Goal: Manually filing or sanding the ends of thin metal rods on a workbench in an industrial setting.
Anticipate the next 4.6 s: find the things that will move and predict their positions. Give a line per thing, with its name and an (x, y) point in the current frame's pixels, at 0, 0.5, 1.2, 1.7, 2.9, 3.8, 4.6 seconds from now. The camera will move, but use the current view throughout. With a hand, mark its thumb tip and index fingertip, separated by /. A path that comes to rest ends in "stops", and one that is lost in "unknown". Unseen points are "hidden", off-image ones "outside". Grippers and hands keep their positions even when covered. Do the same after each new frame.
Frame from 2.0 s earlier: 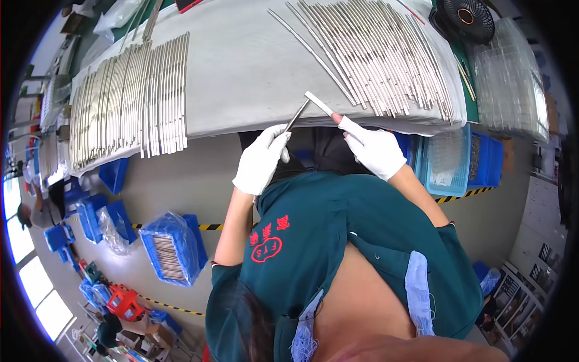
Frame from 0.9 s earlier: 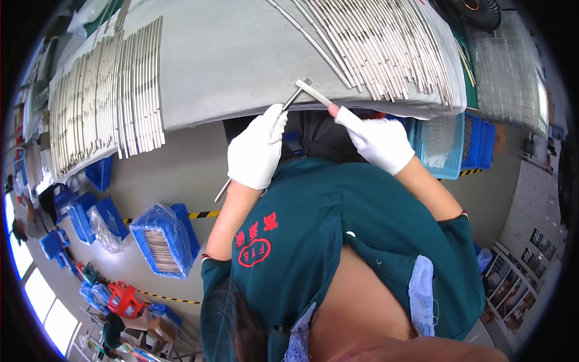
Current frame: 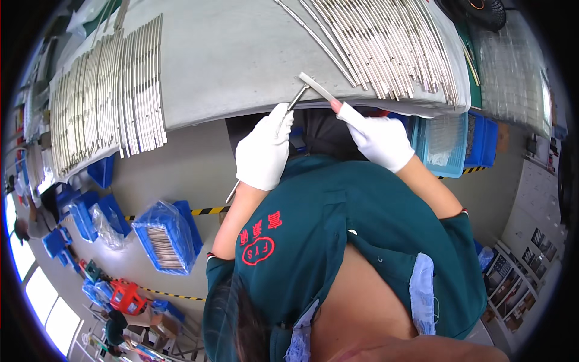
flat metal file with red handle: (332, 100) (325, 96) (324, 91) (341, 83) (318, 75) (332, 102) (337, 76)
thin metal rod 1: (267, 141) (273, 133) (273, 137) (273, 136) (291, 134) (283, 135) (276, 143)
left hand: (288, 119)/(284, 106) (290, 122)/(291, 111) (291, 118)/(291, 110) (293, 119)/(293, 109) (305, 115)/(306, 104) (302, 116)/(303, 107) (302, 137)/(306, 119)
right hand: (356, 120)/(332, 99) (349, 118)/(326, 97) (346, 115)/(326, 92) (351, 112)/(339, 86) (332, 108)/(319, 80) (354, 124)/(332, 102) (351, 102)/(339, 110)

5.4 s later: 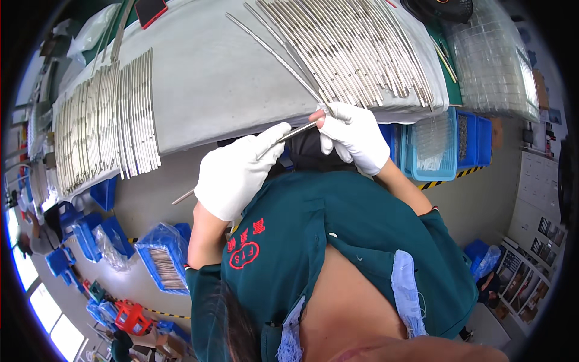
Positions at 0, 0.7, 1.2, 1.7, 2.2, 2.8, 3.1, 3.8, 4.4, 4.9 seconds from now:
flat metal file with red handle: (313, 87) (322, 87) (320, 84) (322, 85) (320, 81) (355, 85) (338, 88) (301, 103) (305, 95) (303, 105)
thin metal rod 1: (251, 159) (253, 156) (264, 164) (265, 165) (264, 164) (253, 90) (279, 65) stops
thin metal rod 2: (152, 106) (152, 106) (152, 106) (152, 106) (152, 106) (152, 106) (152, 106) (175, 90) (134, 146) (229, 132)
left hand: (276, 151)/(281, 127) (274, 148)/(284, 122) (287, 154)/(288, 132) (287, 155)/(289, 134) (288, 156)/(288, 134) (279, 102)/(296, 91) (250, 90)/(257, 64) (213, 143)/(199, 116) (165, 120)/(136, 107) (241, 92)/(254, 100)
right hand: (317, 118)/(311, 121) (323, 119)/(310, 115) (318, 119)/(310, 112) (321, 118)/(311, 116) (323, 109)/(316, 121) (370, 92)/(346, 99) (356, 97)/(331, 100) (312, 124)/(301, 103) (311, 114)/(307, 92) (315, 127)/(304, 103)

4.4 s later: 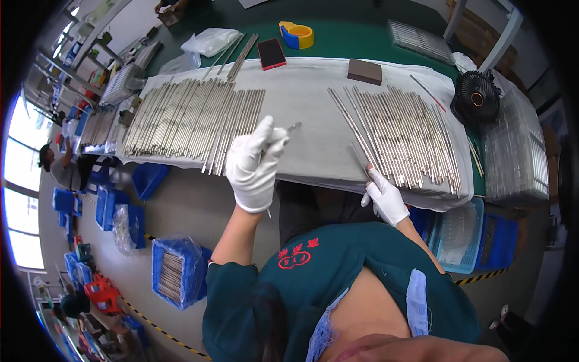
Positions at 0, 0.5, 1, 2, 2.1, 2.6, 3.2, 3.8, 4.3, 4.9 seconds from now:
flat metal file with red handle: (366, 169) (363, 176) (367, 174) (350, 171) (360, 189) (355, 171) (350, 180) (354, 173) (359, 189) (353, 177)
thin metal rod 2: (270, 142) (321, 170) (321, 200) (316, 196) (316, 197) (316, 198) (316, 197) (318, 197) stops
left hand: (282, 141)/(274, 121) (332, 149)/(337, 158) (329, 185)/(336, 192) (331, 190)/(333, 189) (331, 189)/(333, 189) (332, 197)/(334, 188) (330, 189)/(335, 190) (333, 188)/(336, 192) stops
right hand: (368, 184)/(367, 168) (368, 195)/(364, 176) (371, 196)/(367, 175) (368, 197)/(355, 181) (371, 204)/(358, 189) (367, 197)/(357, 179) (366, 202)/(352, 184) (366, 199)/(355, 181) (369, 206)/(359, 187) (364, 203)/(354, 183)

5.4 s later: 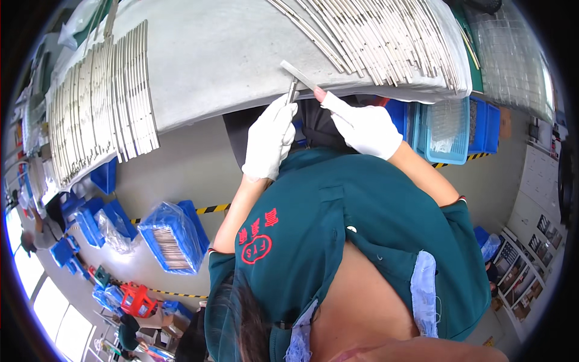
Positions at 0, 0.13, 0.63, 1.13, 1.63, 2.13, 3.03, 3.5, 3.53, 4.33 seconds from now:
flat metal file with red handle: (316, 89) (303, 80) (307, 83) (305, 70) (307, 88) (308, 70) (317, 92) (355, 89) (373, 83) (362, 65)
thin metal rod 2: (274, 134) (274, 134) (276, 132) (277, 127) (276, 126) (275, 128) (271, 127) (263, 131) (264, 132) (286, 21)
left hand: (291, 107)/(295, 100) (291, 109)/(294, 102) (292, 106)/(294, 99) (291, 106)/(292, 99) (289, 108)/(295, 103) (289, 108)/(294, 101) (287, 106)/(292, 100) (287, 111)/(293, 102) (289, 114)/(294, 102) (295, 58)/(305, 33)
right hand: (335, 114)/(315, 90) (329, 115)/(312, 89) (332, 114)/(307, 83) (327, 104)/(308, 69) (328, 117)/(305, 87) (324, 102)/(309, 72) (347, 116)/(318, 91) (366, 113)/(357, 85) (373, 111)/(373, 79) (367, 89)/(357, 72)

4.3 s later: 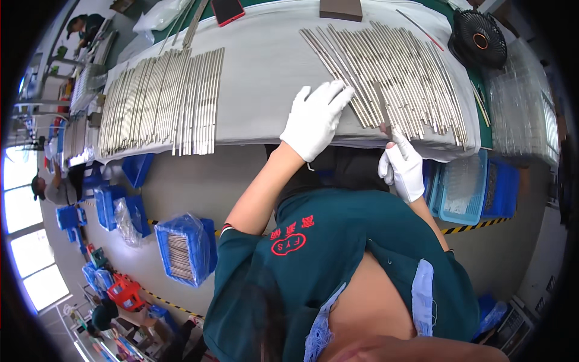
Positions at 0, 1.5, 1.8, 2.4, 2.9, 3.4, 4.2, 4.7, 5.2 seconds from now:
flat metal file with red handle: (386, 122) (352, 128) (355, 131) (354, 146) (338, 124) (354, 142) (349, 142) (340, 121) (358, 127)
thin metal rod 3: (217, 100) (246, 68) (294, 149) (290, 166) (290, 165) (290, 167) (295, 162) (296, 162) (300, 163)
left hand: (336, 110)/(347, 90) (253, 60)/(265, 55) (312, 135)/(313, 135) (309, 149)/(308, 144) (310, 150)/(310, 138) (310, 152)/(310, 140) (309, 155)/(313, 145) (314, 152)/(312, 142) (319, 155)/(320, 142)
right hand: (388, 142)/(382, 128) (358, 153)/(354, 130) (362, 153)/(355, 131) (369, 163)/(354, 146) (361, 145)/(340, 127) (369, 161)/(352, 142) (367, 163)/(349, 144) (358, 148)/(341, 128) (366, 155)/(354, 132)

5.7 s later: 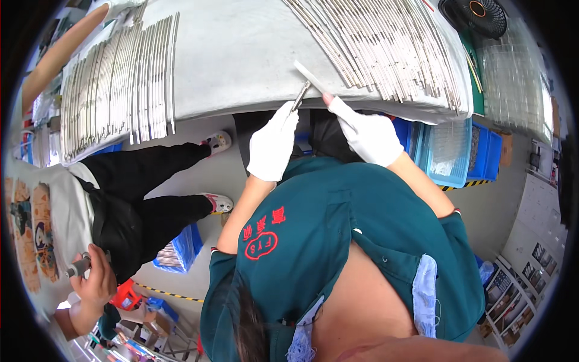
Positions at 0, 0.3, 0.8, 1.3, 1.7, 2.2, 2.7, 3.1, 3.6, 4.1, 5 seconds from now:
flat metal file with red handle: (325, 92) (324, 90) (403, 76) (414, 75) (420, 65) (410, 65) (484, 99) (475, 91) (421, 56) (385, 43) (339, 68)
thin metal rod 3: (280, 134) (280, 134) (282, 109) (315, 43) (314, 36) (309, 32) hidden hidden hidden hidden hidden
thin metal rod 4: (174, 71) (174, 71) (174, 71) (174, 71) (174, 71) (174, 71) (174, 71) (174, 71) (174, 71) (174, 71) (228, 25)
left hand: (294, 123)/(294, 108) (295, 119)/(294, 106) (314, 113)/(330, 89) (316, 66)/(341, 51) (341, 63)/(332, 40) (330, 60)/(328, 38) (272, 110)/(279, 96) (272, 111)/(280, 96) (274, 110)/(283, 96) (267, 101)/(268, 82) (234, 90)/(239, 75)
right hand: (345, 121)/(328, 98) (341, 119)/(325, 92) (399, 103)/(393, 80) (417, 90)/(415, 80) (418, 86)/(416, 73) (412, 83)/(407, 77) (483, 104)/(477, 89) (475, 96)/(465, 80) (420, 63)/(406, 55) (390, 48)/(376, 47) (346, 87)/(339, 69)

